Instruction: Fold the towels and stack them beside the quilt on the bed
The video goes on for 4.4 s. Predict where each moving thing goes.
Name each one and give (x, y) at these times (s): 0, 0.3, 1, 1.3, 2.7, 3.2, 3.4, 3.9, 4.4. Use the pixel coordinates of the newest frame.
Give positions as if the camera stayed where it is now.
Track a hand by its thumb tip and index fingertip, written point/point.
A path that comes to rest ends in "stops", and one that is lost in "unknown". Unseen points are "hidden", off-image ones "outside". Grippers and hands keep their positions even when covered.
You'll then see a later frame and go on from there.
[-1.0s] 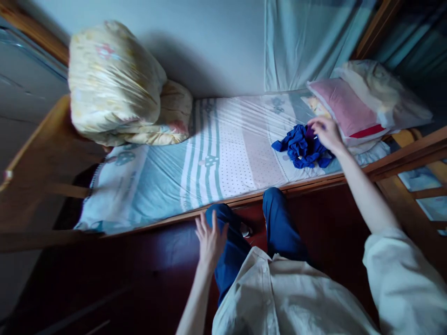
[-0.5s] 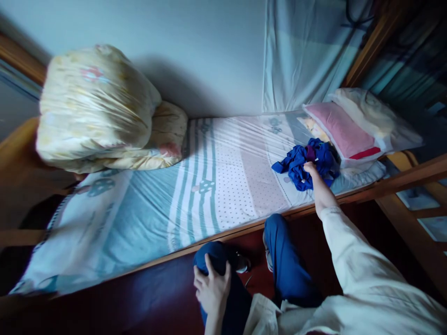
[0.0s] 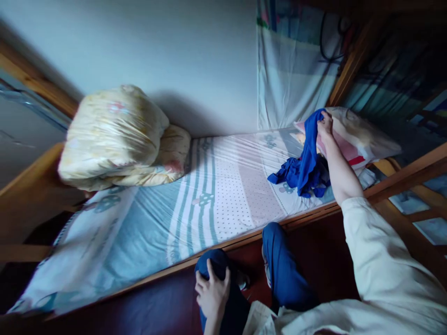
blue towel: (314, 148) (320, 136) outside outside outside outside outside outside outside
left hand: (225, 265)/(205, 260) (223, 267)/(204, 261) (245, 291)/(212, 249) outside/(269, 321) unknown

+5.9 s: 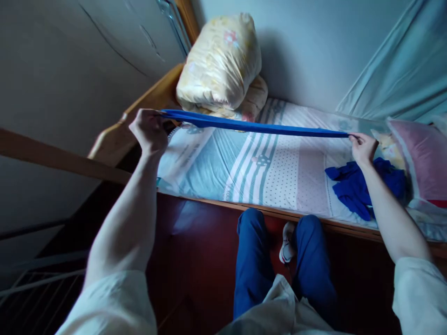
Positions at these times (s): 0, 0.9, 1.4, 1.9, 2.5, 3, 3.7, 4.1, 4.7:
blue towel: (255, 128) (257, 169) stops
left hand: (156, 119)/(162, 115) (200, 186)/(203, 187) (229, 177)/(229, 170) (244, 181)/(243, 171) (245, 181)/(243, 170) (244, 180)/(243, 170) (217, 175)/(214, 166) (261, 171)/(263, 164) (244, 170)/(242, 162)
right hand: (348, 136)/(345, 134) (318, 199)/(310, 195) (292, 182)/(290, 176) (246, 179)/(247, 169) (296, 183)/(300, 174) (262, 179)/(266, 169) (252, 181)/(255, 170) stops

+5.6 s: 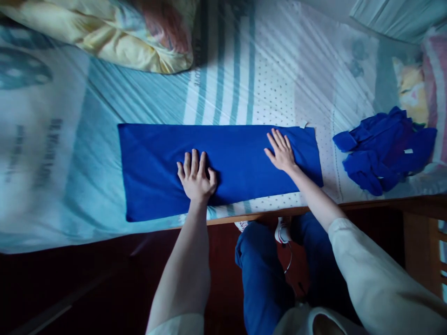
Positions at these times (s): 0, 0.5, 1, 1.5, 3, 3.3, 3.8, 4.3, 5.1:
blue towel: (225, 166) (225, 166) (225, 166) hidden (228, 172) (292, 268) hidden hidden hidden
left hand: (214, 168)/(205, 149) (213, 168)/(205, 149) (213, 168)/(204, 149) (213, 167)/(204, 149) (248, 187)/(252, 196) (223, 210)/(226, 215) unknown
right hand: (266, 149)/(266, 132) (304, 130)/(308, 121) (221, 122)/(232, 119) unknown

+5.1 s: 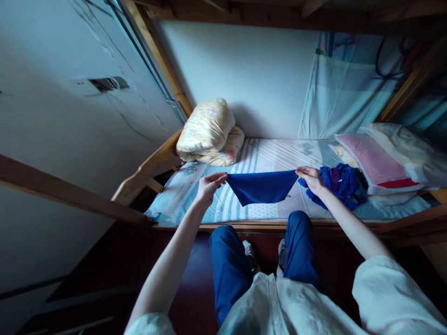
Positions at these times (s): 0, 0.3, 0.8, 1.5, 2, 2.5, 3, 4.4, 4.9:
blue towel: (262, 186) (264, 196) (255, 164) (258, 188) (259, 191) stops
left hand: (230, 175)/(226, 174) (232, 182)/(229, 183) (231, 157)/(229, 157) (242, 209)/(243, 208) (241, 212)/(242, 213) (242, 197)/(242, 200) (242, 183)/(242, 183) (249, 205)/(244, 199) (239, 214)/(237, 212)
right hand: (293, 172)/(296, 169) (292, 182)/(295, 179) (278, 155)/(281, 154) (276, 202)/(276, 202) (281, 208)/(280, 208) (277, 201)/(276, 200) (266, 195)/(268, 190) (267, 199)/(270, 192) (279, 204)/(280, 204)

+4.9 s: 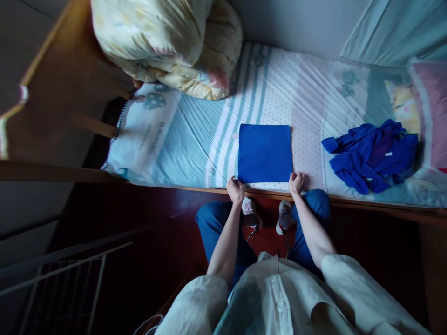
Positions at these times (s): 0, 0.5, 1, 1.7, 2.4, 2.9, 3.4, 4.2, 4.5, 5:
blue towel: (265, 154) (267, 156) (267, 166) (267, 163) (267, 164) (266, 164) (266, 164) (267, 170) stops
left hand: (239, 179)/(237, 175) (239, 181)/(238, 181) (241, 187)/(242, 184) (242, 196)/(251, 184) (242, 180)/(241, 184) (242, 180)/(241, 181) (246, 189)/(251, 176) (240, 189)/(246, 183) (241, 180)/(240, 178) (241, 181)/(241, 179)
right hand: (292, 173)/(293, 172) (292, 179)/(292, 179) (291, 187)/(288, 184) (286, 178)/(286, 176) (290, 177)/(291, 175) (291, 177)/(291, 176) (286, 186)/(280, 177) (291, 184)/(286, 181) (289, 176)/(289, 174) (290, 179)/(290, 176)

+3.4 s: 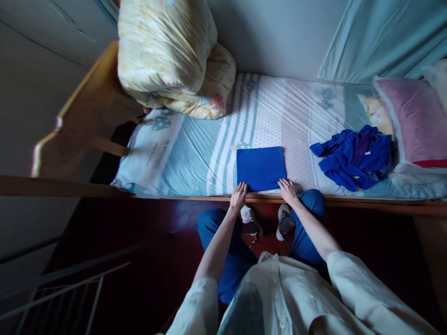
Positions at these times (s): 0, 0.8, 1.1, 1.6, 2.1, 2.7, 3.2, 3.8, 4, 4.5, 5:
blue towel: (261, 169) (262, 174) (262, 172) (262, 175) (262, 174) (262, 174) (263, 182) (263, 177) stops
left hand: (244, 195)/(248, 182) (239, 195)/(244, 190) (239, 186)/(238, 185) (239, 187)/(239, 186) (238, 187)/(240, 182) (243, 195)/(248, 183) (243, 206)/(250, 195) (240, 185)/(239, 183) (241, 183)/(239, 183) (239, 185)/(236, 181) (244, 190)/(247, 180)
right hand: (281, 189)/(275, 181) (285, 187)/(281, 184) (283, 180)/(283, 178) (284, 182)/(284, 180) (285, 178)/(283, 174) (282, 185)/(274, 179) (284, 191)/(278, 189) (282, 179)/(283, 177) (281, 178)/(283, 176) (283, 177)/(283, 172) (282, 182)/(276, 176)

